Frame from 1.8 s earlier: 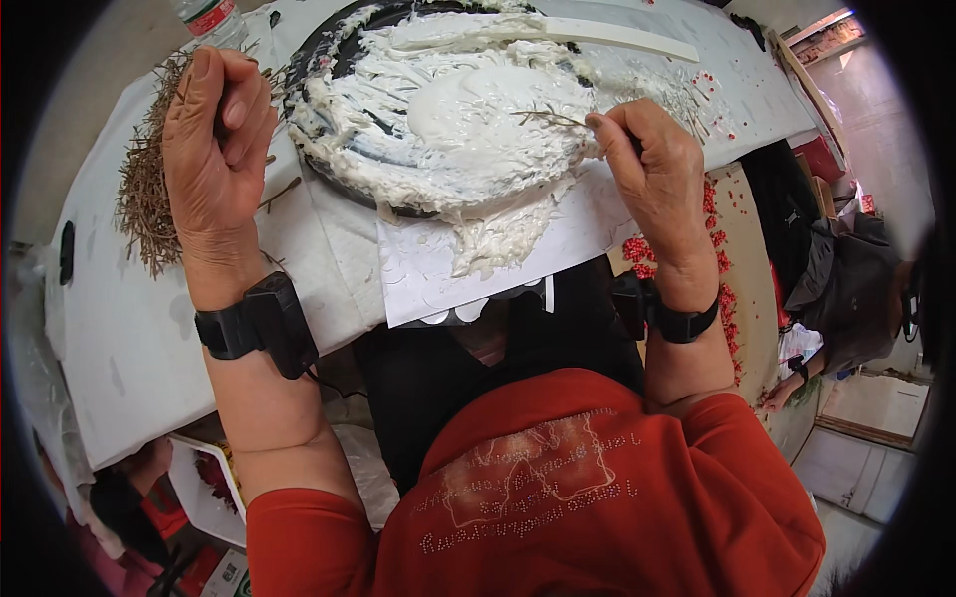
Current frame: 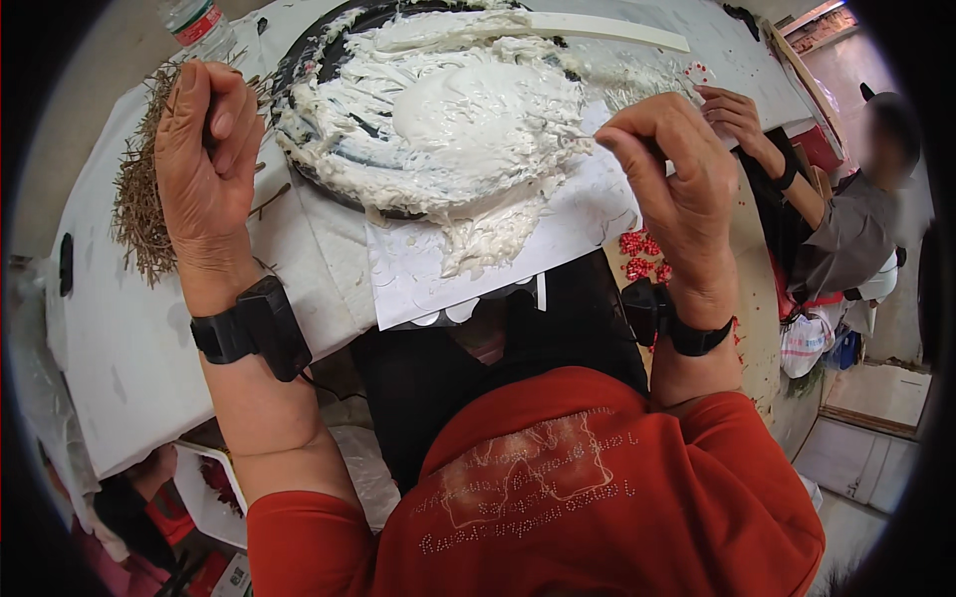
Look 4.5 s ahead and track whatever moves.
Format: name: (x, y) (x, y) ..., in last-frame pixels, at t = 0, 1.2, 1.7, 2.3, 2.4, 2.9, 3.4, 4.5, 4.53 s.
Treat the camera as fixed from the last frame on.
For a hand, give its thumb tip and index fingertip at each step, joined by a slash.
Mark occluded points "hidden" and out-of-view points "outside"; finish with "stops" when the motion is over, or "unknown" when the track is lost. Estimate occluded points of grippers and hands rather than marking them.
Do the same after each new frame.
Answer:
small branched twig: (574, 134) (712, 99) hidden hidden hidden hidden hidden hidden hidden
small branched twig: hidden hidden hidden (289, 88) (288, 97) (288, 143) (295, 187) (557, 304) (555, 302)
left hand: (185, 70)/(227, 82) (189, 83)/(222, 96) (159, 85)/(242, 41) (167, 86)/outside (161, 95)/(329, 6) (174, 103)/(337, 31) (196, 106)/(381, 77) (268, 266)/(273, 234) (257, 257)/(260, 229)
right hand: (607, 135)/(618, 134) (727, 109)/(725, 107) (699, 107)/(702, 94) (415, 189)/(391, 125) (400, 194)/(384, 133) (359, 242)/(346, 173) (352, 260)/(355, 226) (614, 298)/(615, 291) (614, 296)/(615, 289)

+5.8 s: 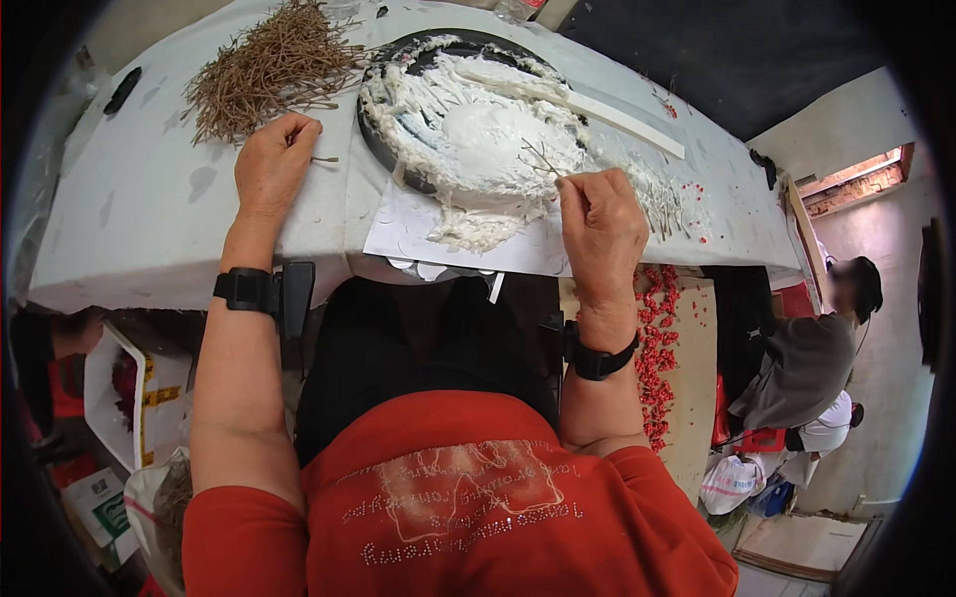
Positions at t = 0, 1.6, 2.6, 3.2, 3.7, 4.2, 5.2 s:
small branched twig: (542, 160) (530, 178) (550, 179) (540, 178) (535, 179) (573, 176) (532, 179)
right hand: (568, 184)/(574, 186) (547, 208)/(551, 195) (561, 208)/(552, 192) (559, 208)/(551, 192) (553, 212)/(547, 194) (588, 204)/(586, 190) (550, 202)/(550, 191)

